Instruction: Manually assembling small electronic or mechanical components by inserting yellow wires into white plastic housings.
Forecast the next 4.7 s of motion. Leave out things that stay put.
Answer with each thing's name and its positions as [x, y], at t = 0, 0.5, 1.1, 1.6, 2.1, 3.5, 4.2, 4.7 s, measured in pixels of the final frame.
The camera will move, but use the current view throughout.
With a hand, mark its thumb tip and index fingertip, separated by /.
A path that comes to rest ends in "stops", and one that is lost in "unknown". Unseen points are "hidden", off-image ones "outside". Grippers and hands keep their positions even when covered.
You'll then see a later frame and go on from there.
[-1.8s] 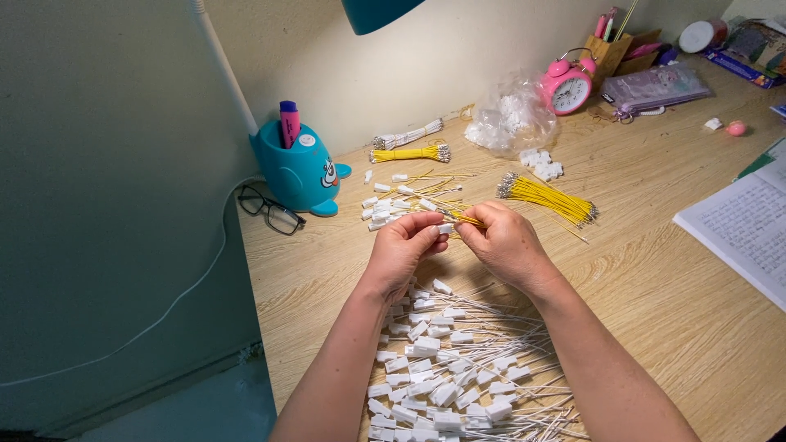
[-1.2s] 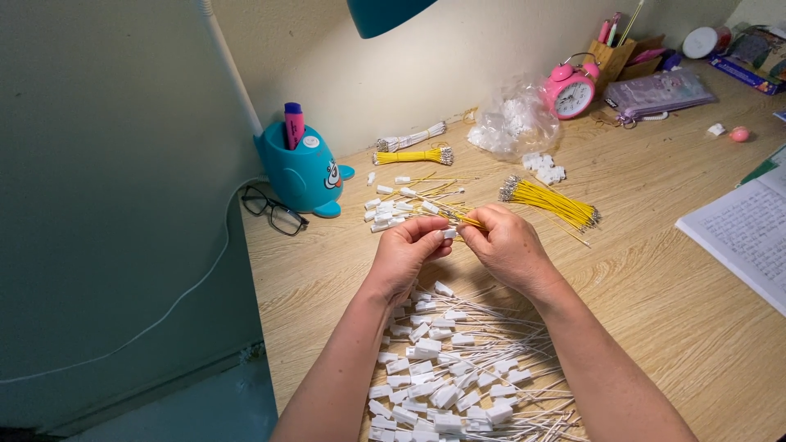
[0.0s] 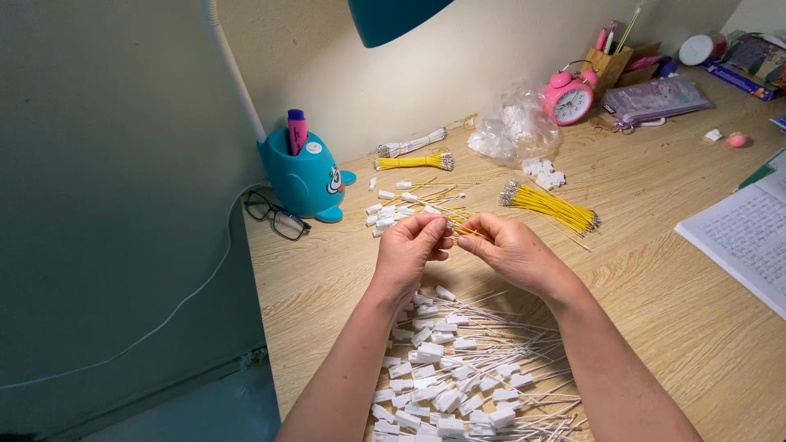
small bunch of yellow wires: [467, 230] [458, 229] [462, 230] [465, 231] [489, 209] [478, 224] [473, 228] [474, 229]
left hand: [443, 219]/[447, 216] [450, 226]/[451, 227] [451, 225]/[451, 233] [445, 223]/[447, 231] [452, 262]/[452, 247] [432, 226]/[439, 219] [443, 232]/[447, 225] [442, 232]/[446, 226]
right hand: [462, 240]/[458, 236] [461, 236]/[461, 239] [462, 227]/[465, 232] [461, 222]/[467, 230] [478, 217]/[483, 223] [467, 232]/[468, 236] [466, 235]/[467, 242] [464, 239]/[466, 245]

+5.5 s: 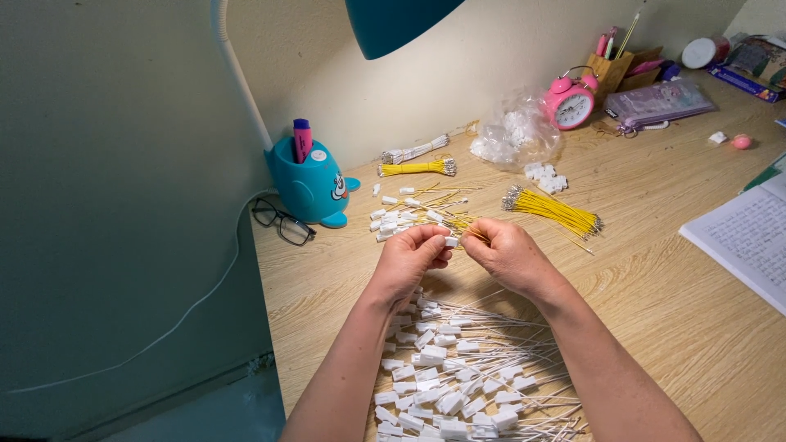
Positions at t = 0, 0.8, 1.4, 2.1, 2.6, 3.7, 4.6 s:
small bunch of yellow wires: [474, 233] [467, 289] [459, 294] [489, 247] [475, 240] [471, 239] [477, 233]
white plastic housing with wire: hidden [428, 306] [427, 306] [435, 245] hidden hidden [442, 243]
left hand: [446, 236]/[450, 229] [431, 232]/[434, 215] [435, 237]/[439, 221] [434, 224]/[442, 231] [454, 240]/[454, 232] [453, 235]/[457, 234] [434, 239]/[450, 230]
right hand: [463, 241]/[463, 247] [473, 318]/[470, 306] [451, 322]/[463, 313] [482, 259]/[482, 265] [477, 244]/[476, 252] [479, 242]/[477, 254] [468, 242]/[472, 246]

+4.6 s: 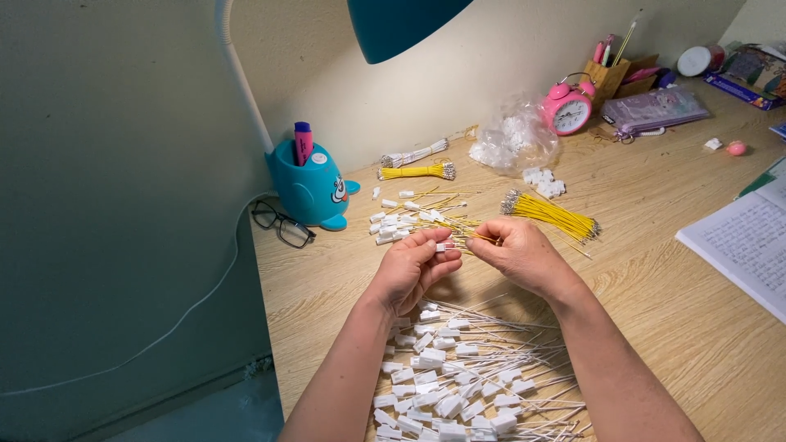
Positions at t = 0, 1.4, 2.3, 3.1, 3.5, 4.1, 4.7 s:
small bunch of yellow wires: [476, 237] [478, 238] [459, 261] [469, 264] [479, 244] [469, 238] [482, 233]
white plastic housing with wire: hidden hidden [428, 304] [425, 260] [443, 239] [446, 241] [449, 243]
left hand: [434, 243]/[449, 234] [446, 248]/[445, 233] [430, 235]/[427, 216] [424, 225]/[427, 217] [437, 229]/[443, 229] [453, 237]/[455, 234] [445, 236]/[449, 233]
right hand: [467, 246]/[471, 250] [465, 246]/[470, 247] [460, 267]/[451, 274] [458, 278]/[469, 283] [471, 255]/[471, 256] [472, 241]/[469, 246] [476, 241]/[475, 237]

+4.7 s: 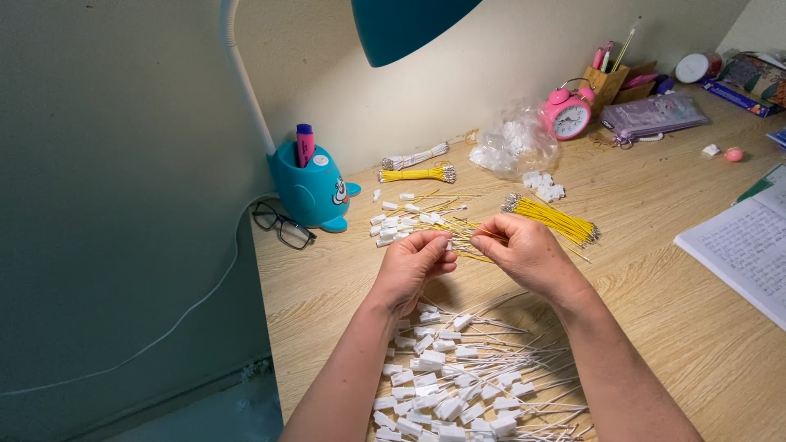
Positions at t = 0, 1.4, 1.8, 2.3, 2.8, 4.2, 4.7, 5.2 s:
small bunch of yellow wires: [481, 236] [485, 239] [474, 240] [468, 241] [469, 227] [460, 251] [468, 237] [468, 240]
left hand: [445, 239]/[449, 236] [445, 248]/[447, 233] [447, 248]/[448, 234] [449, 250]/[450, 237] [441, 240]/[441, 226] [440, 229]/[442, 235] [435, 234]/[440, 223] [435, 237]/[442, 221]
right hand: [475, 243]/[474, 239] [479, 241]/[490, 250] [470, 243]/[480, 251] [465, 247]/[474, 253] [470, 232]/[467, 237] [453, 258]/[455, 255] [471, 239]/[470, 240] [472, 242]/[472, 243]

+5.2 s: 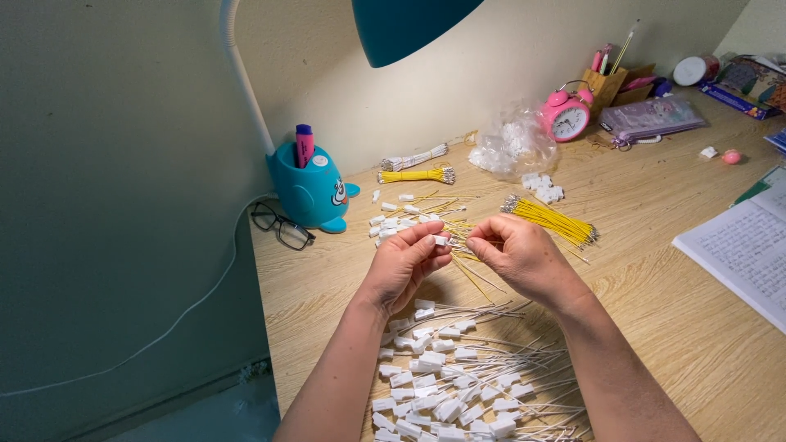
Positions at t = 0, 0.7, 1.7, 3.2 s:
white plastic housing with wire: [441, 241] [446, 241] [451, 244] [425, 236]
left hand: [434, 238]/[441, 222] [438, 238]/[444, 225] [445, 241]/[447, 227] [428, 229]/[414, 204]
right hand: [471, 243]/[471, 244] [464, 242]/[467, 243] [464, 245]/[469, 250] [452, 310]/[461, 307]

